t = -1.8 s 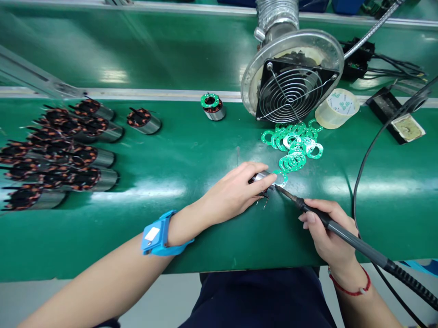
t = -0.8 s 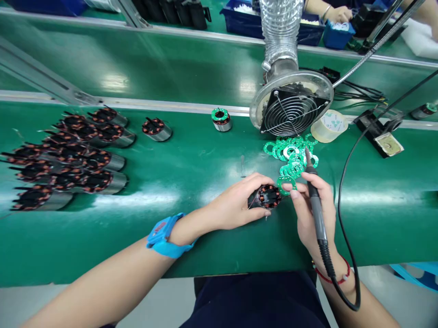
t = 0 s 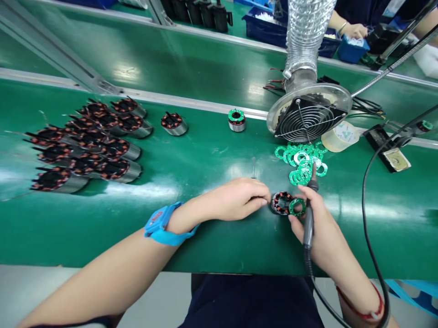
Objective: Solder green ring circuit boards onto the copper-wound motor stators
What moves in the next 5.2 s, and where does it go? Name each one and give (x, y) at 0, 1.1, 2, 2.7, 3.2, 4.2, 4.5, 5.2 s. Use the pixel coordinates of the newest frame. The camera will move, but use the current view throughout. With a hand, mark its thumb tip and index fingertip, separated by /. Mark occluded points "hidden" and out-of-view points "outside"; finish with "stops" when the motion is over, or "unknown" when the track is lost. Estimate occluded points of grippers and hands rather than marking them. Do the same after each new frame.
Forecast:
soldering iron: (310, 211) (306, 212) (294, 204) (295, 221) (321, 230) (293, 205) (293, 220) (321, 231)
copper-wound motor stator: (281, 203) (280, 198) (278, 196) (271, 196) (272, 197) stops
green ring circuit board: (296, 207) (283, 197) (280, 195) (272, 192) (274, 194) (274, 197) stops
left hand: (267, 201)/(268, 209) (284, 204)/(292, 193) (260, 200)/(260, 204) (263, 186)/(262, 192) (259, 185)/(259, 191) (268, 189)/(269, 195) (268, 190)/(267, 196) (259, 189)/(260, 194)
right hand: (292, 215)/(296, 188) (291, 207)/(299, 186) (286, 205)/(279, 182) (282, 207)/(278, 190) (299, 223)/(294, 210) (273, 206)/(280, 181) (278, 207)/(272, 189) (303, 227)/(296, 210)

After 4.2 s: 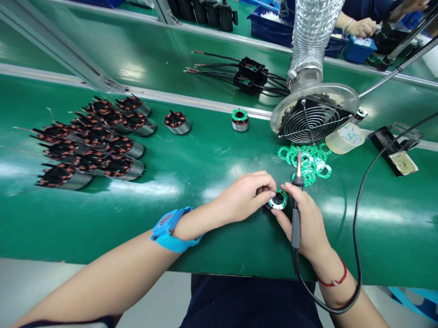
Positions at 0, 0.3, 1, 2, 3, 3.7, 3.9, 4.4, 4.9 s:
soldering iron: (296, 208) (297, 223) (326, 235) (297, 208) (328, 235) (319, 219) (302, 212) (307, 212) (303, 209)
left hand: (271, 190)/(271, 197) (270, 191)/(269, 197) (262, 190)/(263, 195) (272, 192)/(273, 197) (266, 186)/(266, 193) (266, 187)/(266, 193) (263, 188)/(267, 191) (279, 206)/(283, 186) (275, 204)/(280, 188)
right hand: (276, 208)/(283, 183) (281, 209)/(275, 191) (307, 230)/(300, 213) (276, 208)/(283, 183) (305, 229)/(303, 216) (301, 209)/(309, 187) (282, 206)/(289, 183) (288, 204)/(297, 187) (283, 204)/(292, 187)

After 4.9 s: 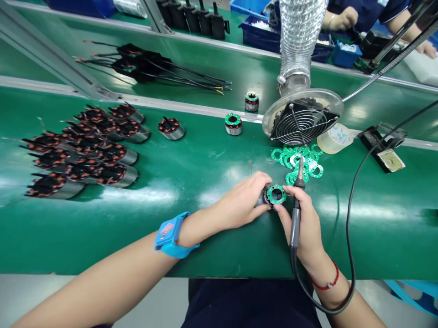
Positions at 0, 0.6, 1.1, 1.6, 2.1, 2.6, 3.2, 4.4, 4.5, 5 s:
soldering iron: (296, 208) (294, 207) (290, 210) (290, 209) (290, 209) (294, 205) (292, 210) (319, 208) (321, 208) (305, 189)
copper-wound motor stator: (272, 196) (280, 194) (279, 195) (277, 195) (280, 194) (285, 188) (275, 192) (149, 71) stops
green ring circuit board: (276, 194) (284, 190) (283, 193) (280, 193) (286, 191) (300, 178) (284, 189) (147, 64) stops
copper-wound motor stator: (171, 128) (171, 128) (171, 128) (171, 128) (171, 128) (171, 128) (171, 128) (171, 128) (174, 126) (255, 187)
left hand: (270, 205)/(275, 189) (266, 196)/(261, 197) (262, 189)/(263, 198) (263, 192)/(265, 197) (264, 190)/(265, 196) (264, 190)/(266, 193) (272, 207)/(284, 180) (180, 115)/(171, 118) (185, 136)/(174, 134) (254, 197)/(254, 176)

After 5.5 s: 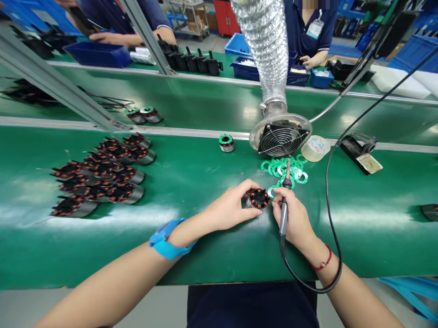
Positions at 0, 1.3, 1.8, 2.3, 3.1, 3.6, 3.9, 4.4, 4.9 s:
soldering iron: (285, 202) (322, 207) (316, 213) (311, 212) (307, 212) (298, 206) (284, 206) (294, 208) (284, 200)
copper-wound motor stator: (256, 198) (260, 201) (255, 194) (258, 192) (257, 193) (259, 204) (262, 204) (265, 205) (265, 201)
green ring circuit board: (273, 192) (274, 188) (274, 188) (274, 188) (274, 188) (269, 192) (271, 198) (277, 203) (272, 197)
left hand: (259, 211)/(260, 194) (257, 213)/(264, 197) (257, 204)/(264, 186) (253, 200)/(267, 187) (254, 199)/(266, 189) (262, 216)/(266, 198) (257, 209)/(262, 199) (255, 200)/(262, 199) (266, 210)/(270, 196)
right hand: (276, 203)/(272, 191) (302, 204)/(301, 195) (301, 208)/(300, 204) (295, 207)/(294, 203) (293, 204)/(293, 188) (281, 196)/(284, 185) (266, 209)/(274, 188) (274, 210)/(280, 187) (273, 203)/(269, 184)

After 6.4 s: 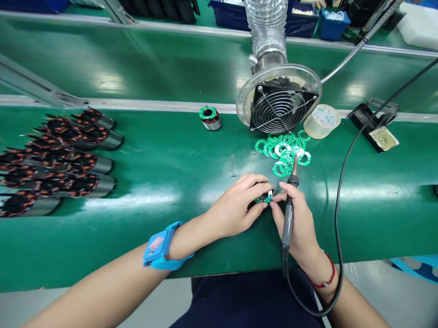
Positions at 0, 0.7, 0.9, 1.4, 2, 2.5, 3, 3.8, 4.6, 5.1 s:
soldering iron: (289, 206) (273, 195) (273, 196) (283, 206) (303, 211) (272, 194) (284, 189) (274, 206) (299, 212) (269, 194)
copper-wound motor stator: (263, 195) (254, 191) (254, 191) (250, 190) (253, 191) (253, 191) (259, 185) (251, 191) stops
green ring circuit board: (264, 195) (257, 188) (257, 188) (255, 188) (258, 188) (258, 188) (264, 182) (255, 189) stops
left hand: (263, 200)/(276, 190) (249, 186)/(245, 186) (255, 186)/(251, 185) (247, 184)/(245, 191) (247, 185)/(243, 190) (246, 182)/(244, 188) (245, 182)/(250, 189) (252, 182)/(250, 187) (247, 179)/(246, 183) (247, 177)/(245, 181)
right hand: (275, 202)/(276, 184) (255, 198)/(257, 175) (255, 201)/(256, 174) (269, 197)/(263, 175) (288, 210)/(281, 199) (262, 200)/(250, 176) (266, 195)/(270, 169) (263, 199)/(251, 179) (282, 211)/(276, 196) (260, 199)/(248, 175)

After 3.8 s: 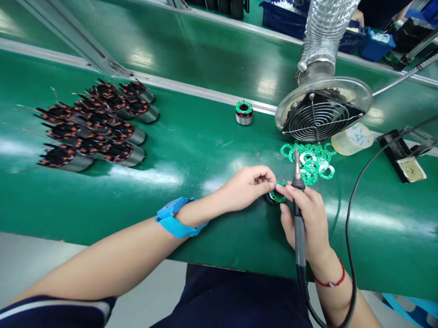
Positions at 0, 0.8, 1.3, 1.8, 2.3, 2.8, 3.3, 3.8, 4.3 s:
soldering iron: (298, 214) (327, 227) (291, 201) (296, 202) (296, 218) (330, 234) (330, 232) (304, 203) (301, 211)
left hand: (276, 185)/(273, 189) (269, 181)/(268, 184) (269, 178)/(267, 182) (271, 184)/(269, 183) (272, 187)/(269, 191) (266, 188)/(265, 195) (263, 188)/(262, 196) (275, 203)/(276, 185) (276, 200)/(280, 181)
right hand: (284, 205)/(281, 183) (307, 222)/(303, 205) (279, 204)/(275, 177) (274, 203)/(283, 178) (283, 205)/(277, 185) (310, 227)/(307, 207) (309, 225)/(307, 208) (282, 198)/(291, 174) (283, 204)/(290, 185)

